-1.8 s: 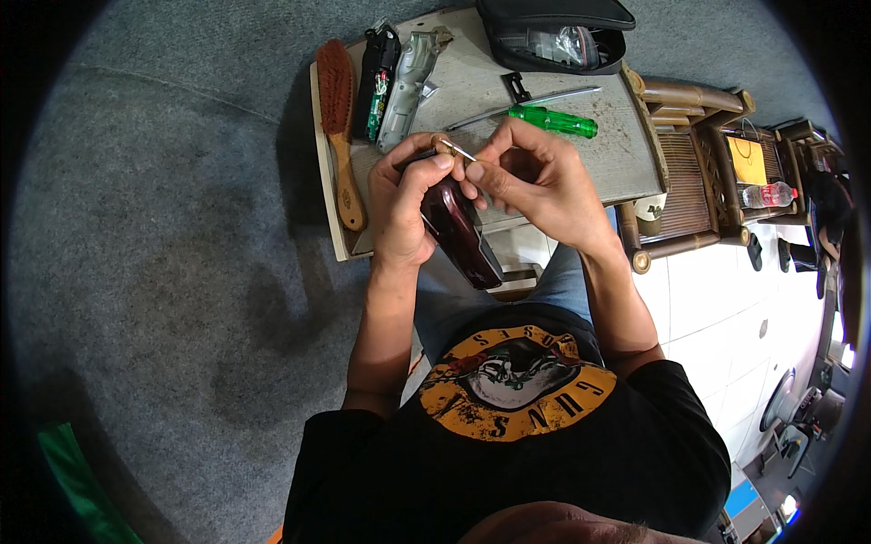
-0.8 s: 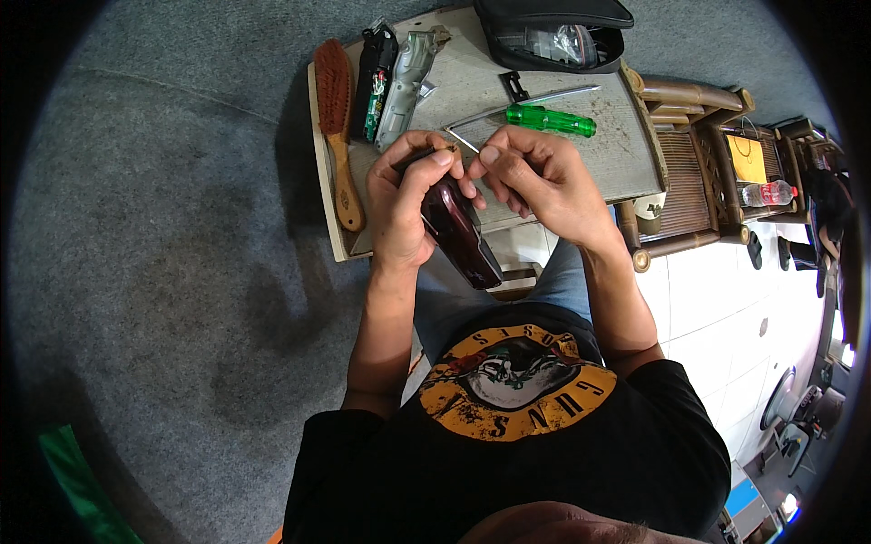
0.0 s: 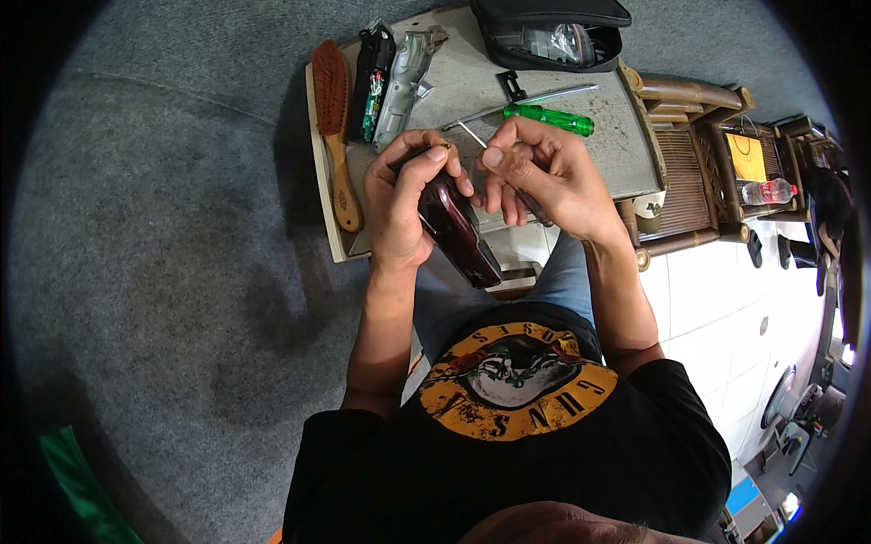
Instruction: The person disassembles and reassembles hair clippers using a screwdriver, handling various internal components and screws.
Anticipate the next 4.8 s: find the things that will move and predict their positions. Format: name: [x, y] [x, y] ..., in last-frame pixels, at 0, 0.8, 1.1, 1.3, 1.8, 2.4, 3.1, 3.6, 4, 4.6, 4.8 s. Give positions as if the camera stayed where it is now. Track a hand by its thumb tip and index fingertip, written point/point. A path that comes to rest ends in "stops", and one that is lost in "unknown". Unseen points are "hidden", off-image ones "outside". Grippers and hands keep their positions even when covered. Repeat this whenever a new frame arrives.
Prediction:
red and clear screwdriver: [512, 174] [508, 178] [501, 183] [500, 184] [500, 188] [499, 193] [498, 188] [501, 191] [500, 198] [508, 192] [508, 192]
left hand: [434, 148]/[447, 148] [457, 158]/[469, 146] [451, 158]/[463, 151] [451, 160]/[463, 154] [443, 152]/[462, 150] [441, 153]/[460, 153] [448, 152]/[464, 153] [447, 150]/[464, 154] [430, 140]/[452, 147] [454, 145]/[466, 154] [434, 136]/[461, 151]
right hand: [492, 154]/[484, 166] [496, 153]/[484, 177] [482, 167]/[484, 191] [479, 170]/[485, 193] [475, 172]/[489, 191] [471, 176]/[488, 189] [471, 175]/[490, 185] [472, 178]/[492, 188] [470, 182]/[496, 191] [470, 178]/[496, 183] [471, 180]/[497, 183]

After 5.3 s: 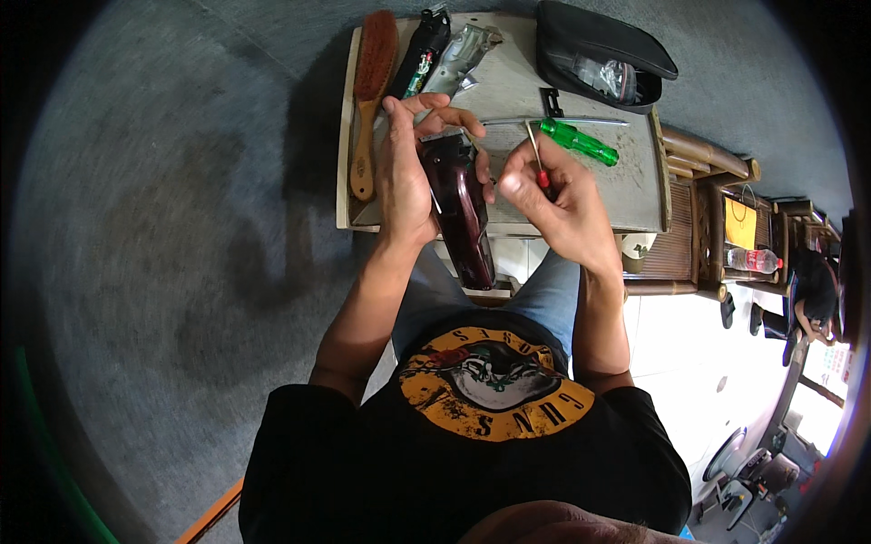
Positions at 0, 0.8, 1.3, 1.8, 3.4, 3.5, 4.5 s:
maroon hair clipper: [459, 207] [497, 174] [437, 176] [427, 173] [444, 180] stops
red and clear screwdriver: [546, 185] [543, 180] [553, 158] [541, 160] [547, 166] [547, 166] [546, 176]
left hand: [382, 101]/[449, 101] [458, 103]/[507, 105] [390, 107]/[465, 99] [400, 117]/[442, 109] [471, 144]/[463, 93] [472, 144]/[463, 92] [473, 142]/[471, 99]
right hand: [493, 181]/[512, 180] [482, 194]/[504, 174] [542, 140]/[524, 130] [540, 166]/[524, 144] [538, 158]/[519, 145] [538, 159]/[520, 144] [559, 170]/[542, 148]

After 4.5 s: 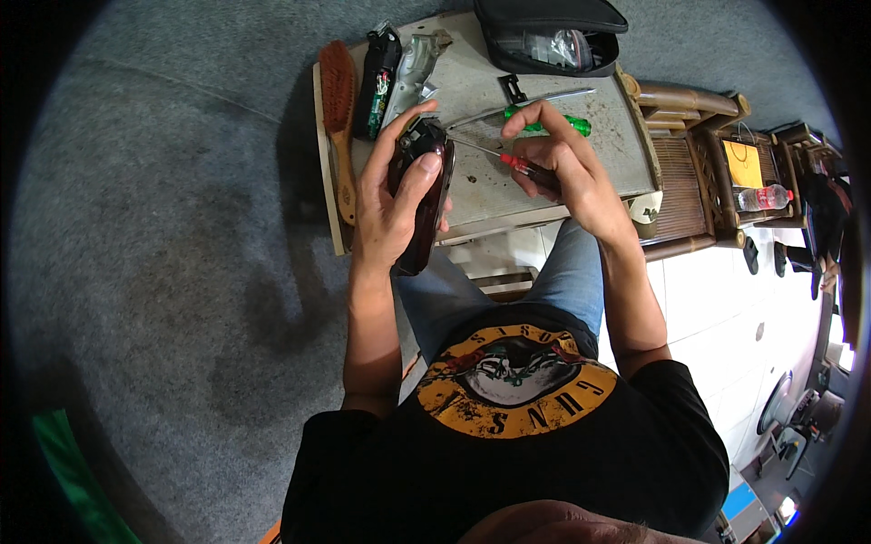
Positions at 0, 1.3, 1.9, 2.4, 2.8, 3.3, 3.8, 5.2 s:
red and clear screwdriver: [521, 165] [531, 172] [530, 175] [533, 183] [536, 188] [535, 190] [533, 174] [533, 184]
left hand: [439, 150]/[431, 108] [448, 162]/[444, 113] [444, 153]/[439, 106] [451, 165]/[447, 114] [449, 167]/[447, 114] [448, 169]/[447, 116] [438, 162]/[441, 111] [446, 167]/[445, 115]
right hand: [533, 156]/[511, 138] [518, 183]/[535, 182] [516, 188]/[528, 170] [517, 184]/[510, 175] [524, 184]/[514, 195] [515, 183]/[526, 188] [525, 181]/[541, 170] [517, 170]/[519, 175]

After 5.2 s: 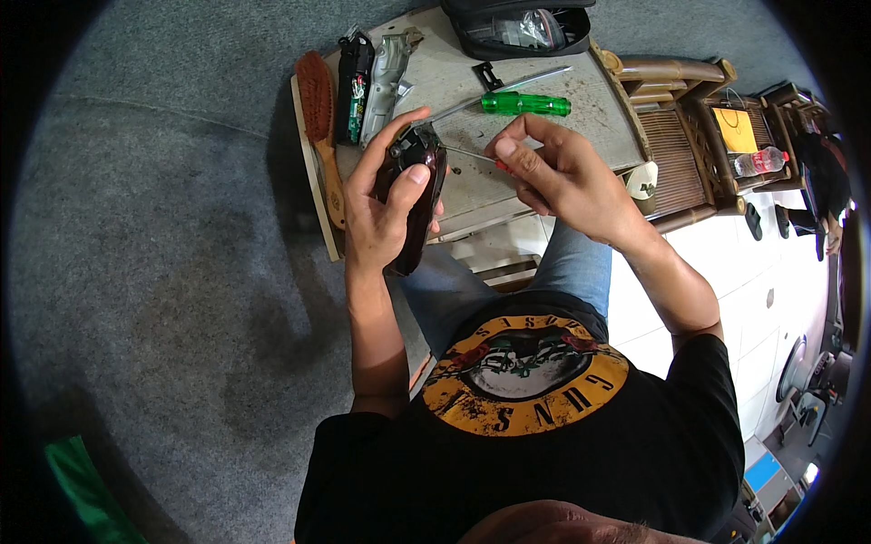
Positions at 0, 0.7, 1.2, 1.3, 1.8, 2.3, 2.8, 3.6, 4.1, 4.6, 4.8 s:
maroon hair clipper: [415, 196] [415, 195] [382, 183] [370, 186] stops
red and clear screwdriver: [517, 169] [517, 168] [519, 150] [504, 166] [501, 185] [498, 185] [510, 135] [488, 165] [518, 136] [520, 164] [524, 184]
left hand: [428, 162]/[422, 111] [426, 157]/[424, 110] [335, 136]/[388, 121] [316, 141]/[375, 130] [319, 144]/[375, 129] [320, 144]/[380, 132] [315, 145]/[375, 135] [318, 144]/[375, 137] [319, 146]/[376, 133] stops
right hand: [499, 157]/[503, 162] [495, 161]/[505, 167] [499, 151]/[507, 143] [488, 165]/[489, 153] [496, 196]/[485, 188] [486, 198]/[476, 186] [485, 150]/[498, 156] [468, 173]/[482, 163] [483, 144]/[506, 152] [477, 183]/[515, 194] [479, 224]/[483, 187]

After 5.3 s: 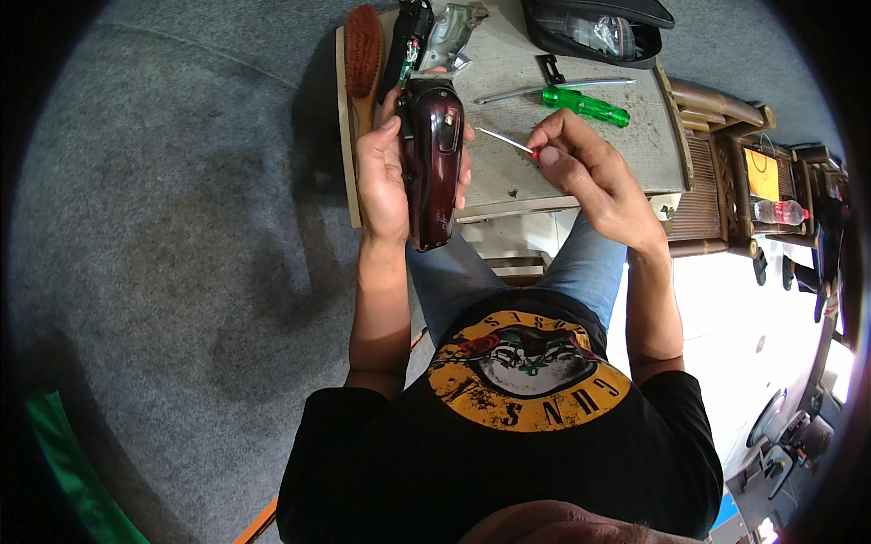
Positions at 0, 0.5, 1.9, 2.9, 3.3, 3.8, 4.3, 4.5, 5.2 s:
maroon hair clipper: [433, 160] [454, 159] [455, 178] [475, 184] [474, 182] [472, 181] [466, 178] stops
red and clear screwdriver: [547, 159] [552, 144] [573, 187] [592, 201] [590, 197] [591, 188] [598, 180] [591, 184] [590, 160]
left hand: [384, 116]/[440, 85] [446, 122]/[450, 74] [514, 165]/[479, 109] [533, 180]/[493, 103] [535, 177]/[496, 113] [530, 171]/[492, 111] [526, 162]/[492, 118] [528, 161]/[493, 117] [514, 151]/[484, 111]
right hand: [542, 157]/[533, 148] [543, 147]/[531, 136] [563, 196]/[546, 171] [582, 187]/[558, 175] [572, 194]/[568, 176] [574, 196]/[569, 179] [592, 199]/[608, 162] [584, 205]/[609, 175] [597, 193]/[616, 161]

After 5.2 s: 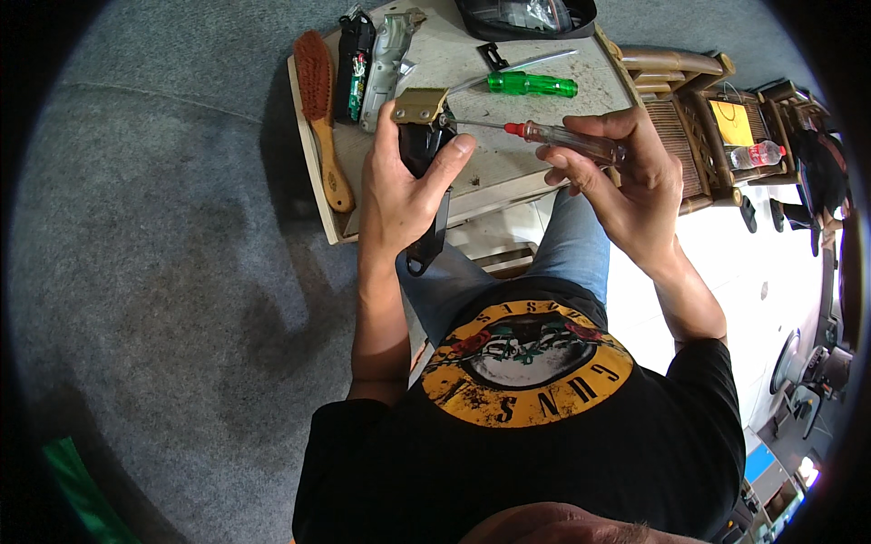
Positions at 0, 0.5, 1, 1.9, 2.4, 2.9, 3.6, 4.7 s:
maroon hair clipper: [425, 177] [425, 177] [425, 175] [423, 176] [425, 177] [410, 178] [403, 174] [394, 181]
red and clear screwdriver: [542, 133] [542, 133] [538, 145] [541, 127] [545, 136] [538, 126] [502, 73] [498, 84]
left hand: [469, 142]/[434, 111] [465, 139]/[431, 112] [464, 138]/[427, 112] [467, 138]/[433, 110] [467, 140]/[434, 113] [440, 132]/[422, 110] [428, 138]/[376, 101] [388, 151]/[376, 109]
right hand: [555, 164]/[568, 129] [546, 158]/[569, 135] [533, 156]/[569, 164] [540, 152]/[573, 132] [541, 160]/[565, 141] [537, 144]/[539, 132] [510, 93]/[507, 83] [498, 96]/[504, 88]

